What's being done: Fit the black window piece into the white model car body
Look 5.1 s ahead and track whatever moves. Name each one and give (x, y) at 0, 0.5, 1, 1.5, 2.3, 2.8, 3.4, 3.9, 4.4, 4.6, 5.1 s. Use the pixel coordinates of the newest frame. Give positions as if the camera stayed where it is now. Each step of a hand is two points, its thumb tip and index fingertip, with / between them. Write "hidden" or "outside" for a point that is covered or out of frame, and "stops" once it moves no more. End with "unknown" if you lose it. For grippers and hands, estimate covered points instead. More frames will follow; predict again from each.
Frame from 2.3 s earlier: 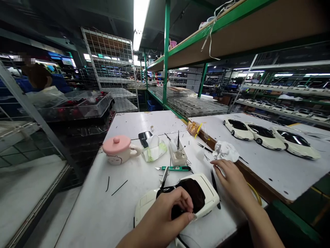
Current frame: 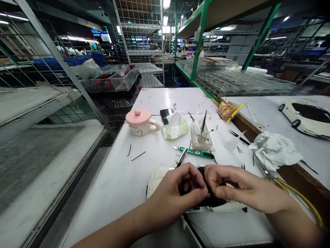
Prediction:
short black sleeve strip: (213, 175) (210, 195) (210, 196) hidden hidden hidden hidden hidden (204, 193) (205, 194) (226, 191)
left hand: (213, 198)/(202, 190) (214, 201)/(204, 194) (209, 199)/(205, 195) (211, 201)/(204, 194) (195, 186)/(196, 185) (195, 185)/(196, 188) (195, 189)/(197, 189) (199, 196)/(196, 193) (200, 199)/(196, 195) (200, 200)/(197, 199) (201, 205)/(199, 205)
right hand: (213, 190)/(219, 198) (213, 192)/(219, 201) (210, 193)/(215, 202) (207, 191)/(213, 199) (201, 183)/(206, 189) (201, 182)/(206, 188) (203, 185)/(210, 192) (204, 190)/(214, 196) (206, 191)/(216, 198) (206, 192)/(216, 199) (224, 189)/(232, 194)

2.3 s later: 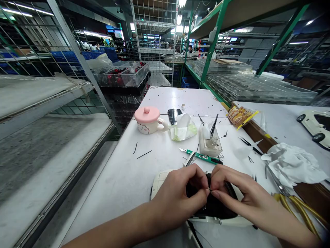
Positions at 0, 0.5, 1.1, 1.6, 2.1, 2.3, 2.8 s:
short black sleeve strip: hidden hidden hidden hidden (215, 202) (217, 204) (241, 204)
left hand: (206, 194)/(207, 192) (205, 192)/(206, 196) (206, 197)/(208, 198) (210, 205)/(207, 202) (211, 209)/(207, 204) (211, 210)/(209, 208) (212, 216)/(210, 215)
right hand: (212, 191)/(218, 199) (212, 190)/(217, 197) (214, 193)/(222, 202) (215, 199)/(226, 208) (217, 201)/(228, 209) (217, 202)/(228, 211) (240, 203)/(248, 208)

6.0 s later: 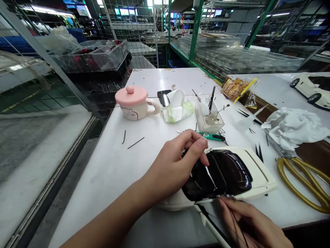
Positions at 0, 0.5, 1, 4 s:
thin black wire: hidden (234, 230) (234, 227) (285, 212)
left hand: (209, 137)/(208, 152) (210, 138)/(209, 154) (214, 141)/(215, 155) (237, 198)/(229, 201)

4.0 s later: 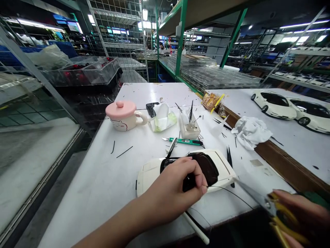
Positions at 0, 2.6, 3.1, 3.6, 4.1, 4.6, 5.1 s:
translucent glue bottle: (217, 130) (217, 130) (222, 153) (233, 215) (212, 198) (206, 198) (201, 197)
thin black wire: (230, 192) (198, 215) (201, 218) (195, 210) (191, 207) (191, 208) (190, 209)
left hand: (204, 189)/(196, 190) (200, 190)/(189, 188) (197, 185)/(187, 187) (195, 179)/(184, 181) (192, 179)/(184, 182) (190, 181)/(186, 185) (190, 181)/(186, 185)

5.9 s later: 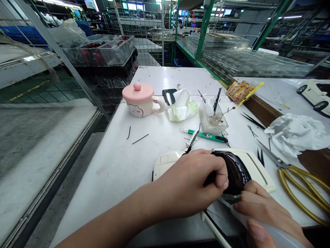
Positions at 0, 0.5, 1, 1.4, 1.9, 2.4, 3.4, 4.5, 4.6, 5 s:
black tweezers: (261, 159) (261, 159) (261, 159) (261, 159) (274, 171) (284, 177) outside outside (323, 247) (281, 238)
translucent glue bottle: hidden hidden (266, 126) (242, 125) (245, 128) stops
short black sleeve strip: hidden hidden hidden hidden hidden hidden (230, 193) (231, 205) (228, 206) hidden
left hand: (218, 183)/(217, 189) (219, 185)/(217, 189) (217, 185)/(213, 188) (216, 184)/(211, 186) (219, 184)/(213, 187) (226, 190)/(217, 192) (221, 193)/(221, 200) (218, 180)/(222, 187) (218, 179)/(222, 186) (218, 179)/(225, 186)
right hand: (240, 220)/(232, 210) (272, 229)/(247, 222) (269, 134)/(270, 117) (240, 126)/(242, 123) (277, 163)/(260, 159) unknown

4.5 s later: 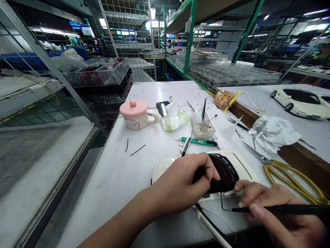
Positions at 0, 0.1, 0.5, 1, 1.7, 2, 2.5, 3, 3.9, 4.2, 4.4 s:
black tweezers: (281, 209) (273, 214) (243, 212) (233, 207) (229, 204) (231, 204) (234, 204) (232, 204) (230, 202) (225, 201) (226, 201)
right hand: (248, 204)/(253, 212) (247, 209)/(252, 219) (231, 202)/(230, 213) (228, 205)/(228, 216) (226, 203)/(228, 213) (226, 203)/(227, 211) (228, 205)/(229, 213) (225, 203)/(225, 211) (222, 203)/(220, 207) (224, 202)/(224, 210) (224, 202)/(224, 211)

